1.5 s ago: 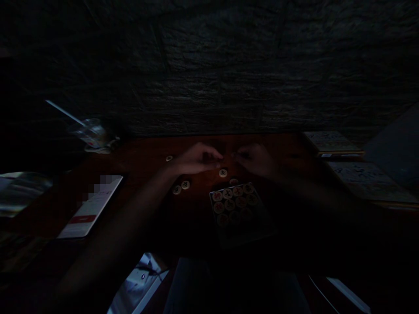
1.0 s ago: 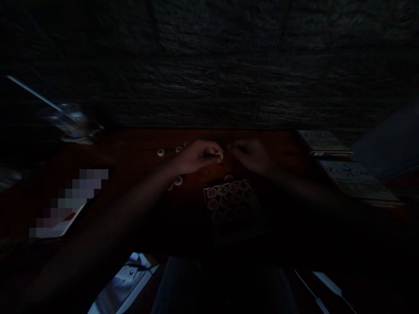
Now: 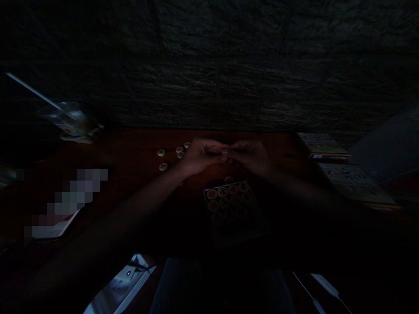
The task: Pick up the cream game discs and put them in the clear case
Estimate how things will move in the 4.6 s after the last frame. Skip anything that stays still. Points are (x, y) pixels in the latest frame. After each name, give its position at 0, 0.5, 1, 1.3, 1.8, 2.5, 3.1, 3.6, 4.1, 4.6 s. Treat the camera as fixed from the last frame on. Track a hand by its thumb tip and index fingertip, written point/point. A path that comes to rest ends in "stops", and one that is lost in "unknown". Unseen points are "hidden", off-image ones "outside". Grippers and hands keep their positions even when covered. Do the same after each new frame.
left hand: (230, 160)/(231, 149) (229, 153)/(228, 145) (231, 157)/(229, 148) (229, 150)/(227, 147) (229, 155)/(228, 145) (227, 147)/(226, 142) (229, 155)/(225, 146) (230, 151)/(227, 148) (229, 156)/(226, 148) (231, 153)/(227, 150)
right hand: (221, 151)/(226, 154) (224, 150)/(223, 151) (224, 148)/(225, 155) (223, 150)/(223, 154) (223, 150)/(225, 149) (226, 148)/(225, 143) (225, 148)/(221, 148) (224, 148)/(224, 149) (224, 152)/(224, 148) (224, 148)/(224, 154)

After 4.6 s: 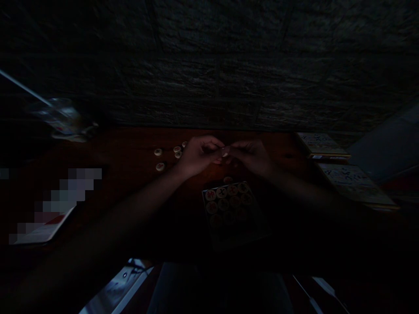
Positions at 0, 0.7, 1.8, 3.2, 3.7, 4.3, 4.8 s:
cream game disc with dark character: (225, 153) (224, 150) (224, 147) (232, 149) (261, 197) (254, 209) (255, 208)
left hand: (231, 152)/(226, 150) (229, 158)/(228, 147) (227, 146)/(226, 145) (222, 141)/(222, 145) (228, 146)/(227, 150) (228, 150)/(228, 153) (228, 150)/(229, 153)
right hand: (223, 148)/(223, 154) (222, 151)/(224, 152) (222, 153)/(223, 147) (232, 158)/(229, 147) (275, 210)/(259, 198) (262, 221)/(250, 214) (259, 218)/(248, 218)

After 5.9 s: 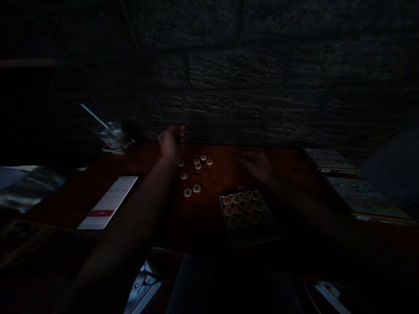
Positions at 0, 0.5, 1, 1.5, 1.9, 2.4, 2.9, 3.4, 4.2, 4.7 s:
cream game disc: (198, 166) (198, 166) (217, 163) (238, 161) (235, 161) (239, 160) stops
left hand: (179, 124)/(183, 129) (203, 160)/(197, 163) unknown

